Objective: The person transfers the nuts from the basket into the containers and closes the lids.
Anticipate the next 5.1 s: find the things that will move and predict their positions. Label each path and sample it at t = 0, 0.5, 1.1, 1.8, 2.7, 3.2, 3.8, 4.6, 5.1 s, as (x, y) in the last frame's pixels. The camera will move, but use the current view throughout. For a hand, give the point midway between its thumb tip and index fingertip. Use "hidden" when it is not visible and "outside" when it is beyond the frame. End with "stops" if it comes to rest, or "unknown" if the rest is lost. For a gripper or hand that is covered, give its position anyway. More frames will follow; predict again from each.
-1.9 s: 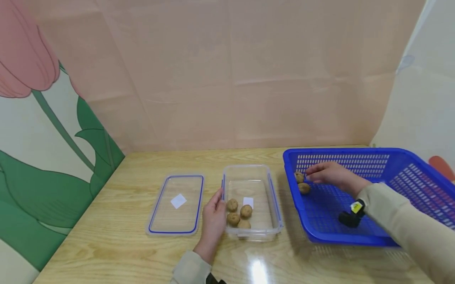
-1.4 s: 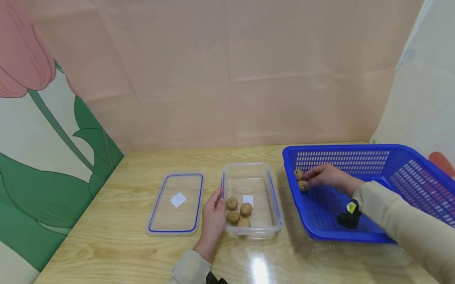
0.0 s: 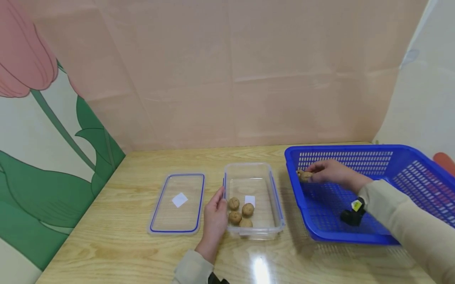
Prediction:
brown walnut: (306, 177) (307, 168) (301, 157) (281, 160) (242, 181) (239, 194) (240, 207) stops
right hand: (316, 178) (317, 168) (312, 157) (293, 160) (253, 181) (249, 194) (251, 187) (278, 163) (297, 156)

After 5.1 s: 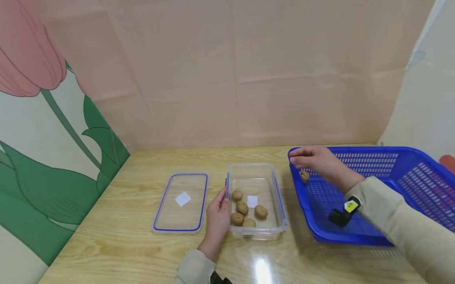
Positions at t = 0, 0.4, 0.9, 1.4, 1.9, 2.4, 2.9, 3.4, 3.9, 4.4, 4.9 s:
brown walnut: (304, 177) (304, 177) (304, 177) (304, 177) (304, 176) (305, 176) (306, 171) (306, 164) (302, 153) (289, 152) (276, 157)
right hand: (300, 157) (312, 156) (315, 162) (311, 173) (311, 177) (311, 177) (314, 170) (314, 162) (313, 151) (301, 150) (288, 154)

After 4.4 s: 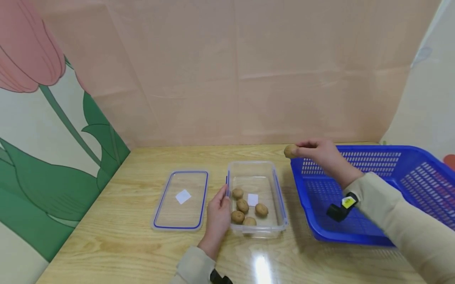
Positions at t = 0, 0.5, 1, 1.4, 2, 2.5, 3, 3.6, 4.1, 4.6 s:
brown walnut: (291, 151) (277, 155) (260, 167) (250, 178) (244, 198) (254, 209) stops
right hand: (303, 148) (289, 152) (271, 164) (261, 175) (257, 182) (258, 181) (249, 169) (217, 172) (209, 174) (211, 192)

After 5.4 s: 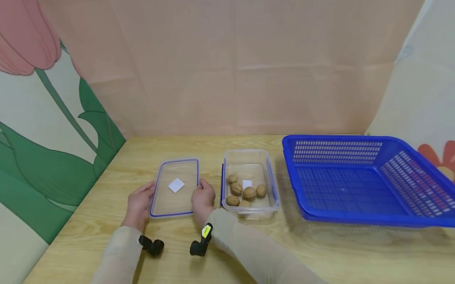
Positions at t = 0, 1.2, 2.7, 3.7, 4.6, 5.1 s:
clear plastic lid with blue rim: (176, 188) (226, 166) (253, 149) (248, 173) (248, 177) (248, 177)
left hand: (161, 184) (206, 163) (221, 156) (228, 179) (232, 183) (231, 183)
right hand: (209, 181) (262, 163) (299, 151) (280, 180) stops

